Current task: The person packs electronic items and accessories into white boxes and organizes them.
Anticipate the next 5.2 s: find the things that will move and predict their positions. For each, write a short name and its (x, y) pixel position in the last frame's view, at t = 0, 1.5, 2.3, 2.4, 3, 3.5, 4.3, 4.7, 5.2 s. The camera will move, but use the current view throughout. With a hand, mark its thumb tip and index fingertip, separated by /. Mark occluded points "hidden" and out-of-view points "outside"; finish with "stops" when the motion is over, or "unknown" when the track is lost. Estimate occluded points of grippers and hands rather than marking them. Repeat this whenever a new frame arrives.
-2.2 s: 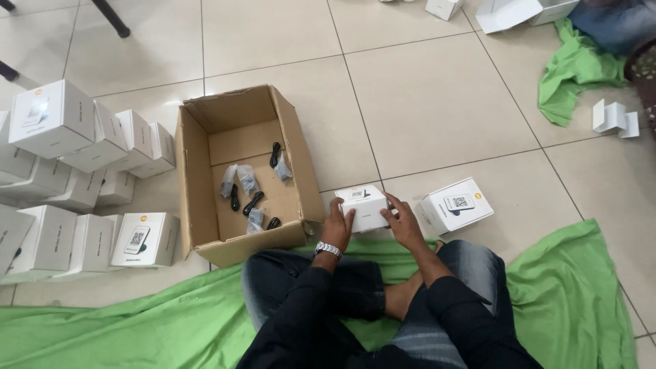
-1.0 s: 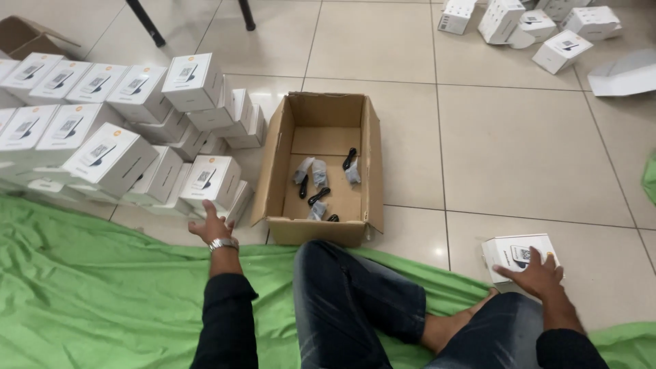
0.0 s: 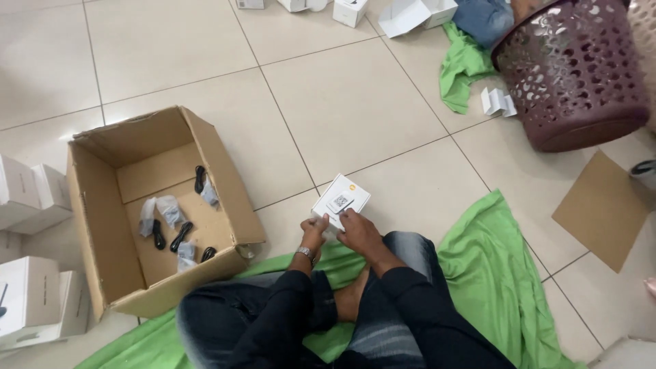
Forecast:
white product box: (341, 203) (305, 229) (297, 231) (296, 232) (298, 234) (299, 227) stops
white cardboard insert: hidden hidden (296, 228) (296, 228) (306, 218) (345, 212) (350, 211) stops
left hand: (326, 215)/(315, 219) (280, 252)/(278, 253) (260, 194)/(232, 170) (272, 209)/(254, 184) (288, 253)/(278, 232) (288, 241)/(289, 239) (292, 243)/(289, 226) (185, 240)/(177, 233) (194, 242)/(180, 238)
right hand: (338, 234)/(340, 219) (328, 230)/(326, 220) (321, 244)/(319, 233) (319, 243)/(319, 233) (317, 215)/(315, 204) (360, 232)/(359, 214) (360, 230)/(356, 225) (318, 233)/(318, 228) (311, 239)/(311, 235)

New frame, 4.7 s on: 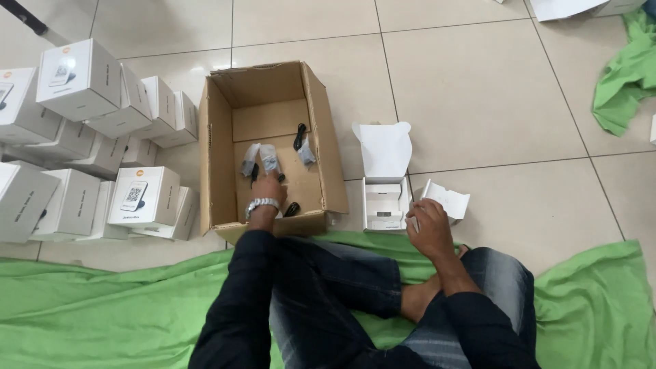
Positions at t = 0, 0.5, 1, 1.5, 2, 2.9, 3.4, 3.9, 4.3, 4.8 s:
coiled black cable: (282, 187) (286, 182) (394, 213) stops
plastic-wrapped power adapter: (281, 210) (281, 210) (391, 230) (409, 238) (395, 241) (394, 243) (389, 268) (387, 232) (392, 225) (384, 206)
left hand: (283, 187)/(277, 179) (287, 191)/(276, 183) (389, 217)/(385, 212) (396, 230)/(394, 209) (386, 224)/(383, 226) (395, 246)/(396, 230) (392, 273)/(398, 259) (394, 241)/(387, 225) (392, 226)/(386, 216) (373, 218)/(373, 213)
right hand: (408, 221)/(411, 216) (401, 224)/(401, 220) (391, 239)/(388, 232) (415, 246)/(411, 237) (396, 262)/(402, 227) (406, 253)/(405, 238) (404, 258)/(401, 256) (391, 269)/(397, 234) (399, 238)/(399, 211) (395, 214)/(387, 199)

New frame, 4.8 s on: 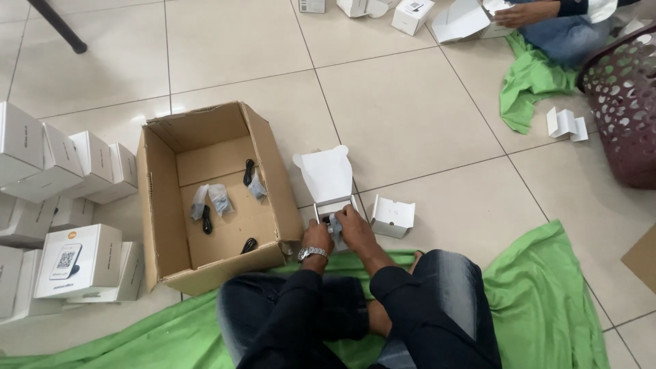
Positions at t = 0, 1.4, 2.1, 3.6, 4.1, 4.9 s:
white product box: (337, 218) (341, 224) (341, 224) (352, 225) (352, 226) (347, 222)
white cardboard insert: (394, 216) (390, 215) (353, 213) (351, 217) (351, 218) (346, 214)
left hand: (327, 236)/(326, 231) (321, 209)/(313, 201) (333, 229)/(335, 191) (336, 233)/(348, 199) (334, 234)/(345, 201) (334, 228)/(324, 201)
right hand: (346, 229)/(336, 215) (395, 223)/(408, 185) (377, 223)/(365, 190) (368, 229)/(359, 198) (363, 234)/(356, 200) (360, 227)/(359, 200)

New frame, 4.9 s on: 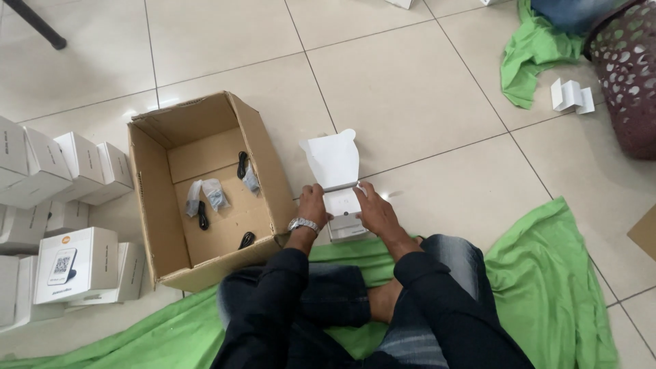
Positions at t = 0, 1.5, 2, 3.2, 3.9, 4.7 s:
white cardboard insert: (343, 204) (347, 222) hidden hidden hidden hidden
left hand: (332, 218)/(321, 192) (336, 217)/(324, 183) (336, 223)/(323, 185) (332, 230)/(325, 230) (329, 228)/(322, 229) (317, 230)/(318, 227)
right hand: (358, 217)/(356, 189) (364, 205)/(368, 196) (364, 213)/(368, 206) (366, 222)/(364, 216) (364, 219)/(362, 212) (354, 224)/(356, 218)

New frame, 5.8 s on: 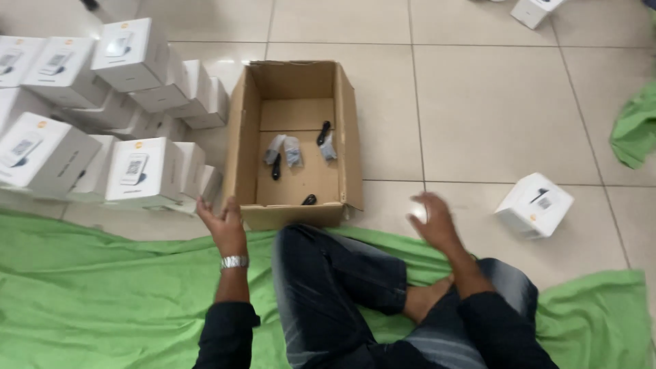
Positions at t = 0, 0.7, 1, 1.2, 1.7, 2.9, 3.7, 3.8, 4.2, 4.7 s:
white product box: (535, 205) (420, 212) (409, 230) (411, 236) (418, 217) (414, 212) (412, 204) stops
white cardboard insert: hidden hidden hidden hidden hidden (407, 208) (458, 205) stops
plastic-wrapped power adapter: (328, 150) (328, 150) (328, 150) (328, 150) (328, 150) (328, 150) (328, 150) (328, 150) (328, 150) (333, 137)
left hand: (232, 200)/(201, 197) (416, 224)/(399, 204) (389, 223)/(388, 215) (384, 221)/(382, 217) (396, 243)/(379, 211) (401, 250)/(397, 219) (402, 246)/(394, 211) (399, 235)/(395, 206) (336, 152)/(331, 131) (340, 144)/(330, 133)
right hand: (409, 217)/(414, 199) (414, 215)/(441, 200) (437, 209)/(438, 208) (432, 222)/(428, 223) (451, 220)/(463, 220) (426, 225)/(414, 198) (445, 224)/(480, 205) (446, 221)/(477, 200) (427, 218)/(432, 202) (429, 222)/(429, 218)

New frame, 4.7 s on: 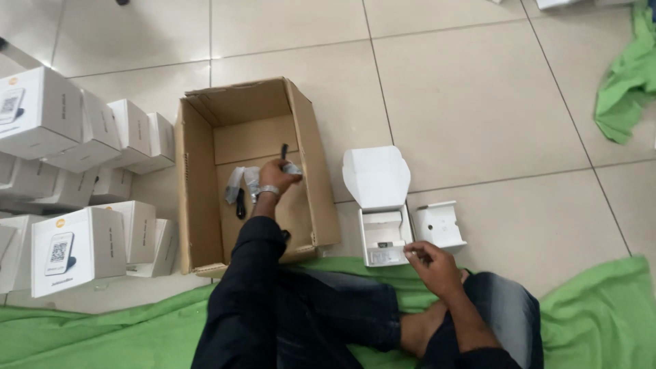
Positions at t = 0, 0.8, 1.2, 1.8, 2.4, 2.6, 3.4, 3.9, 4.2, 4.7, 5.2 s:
white product box: (386, 237) (386, 237) (386, 237) (386, 237) (385, 228) (385, 229) (391, 236) (395, 254) (395, 254) (399, 240) (397, 241)
white cardboard insert: (439, 225) (439, 225) (439, 225) (439, 225) (439, 225) (439, 225) (444, 228) (406, 234) (393, 230) stops
coiled black cable: (284, 155) (396, 234) hidden hidden hidden hidden (398, 231) hidden hidden hidden hidden
plastic-wrapped power adapter: (292, 170) (419, 249) (404, 267) (395, 254) (384, 235) (383, 233) (389, 233) hidden hidden hidden hidden
left hand: (300, 178)/(288, 166) (376, 247)/(387, 240) (406, 288)/(410, 254) (393, 268)/(391, 231) (369, 244)/(369, 236) (371, 242)/(369, 237) (378, 245)/(376, 235) (382, 250)/(391, 210) (373, 243)/(374, 210) (379, 246)/(375, 204) (382, 220)/(375, 202)
right hand: (408, 258)/(408, 252) (417, 259)/(425, 242) (405, 281)/(410, 239) (397, 270)/(391, 244) (394, 245)/(387, 228) (395, 242)/(387, 225) (446, 254)/(478, 231) (432, 267)/(424, 221) (414, 251)/(405, 211) (414, 248)/(404, 217) (408, 254)/(399, 218)

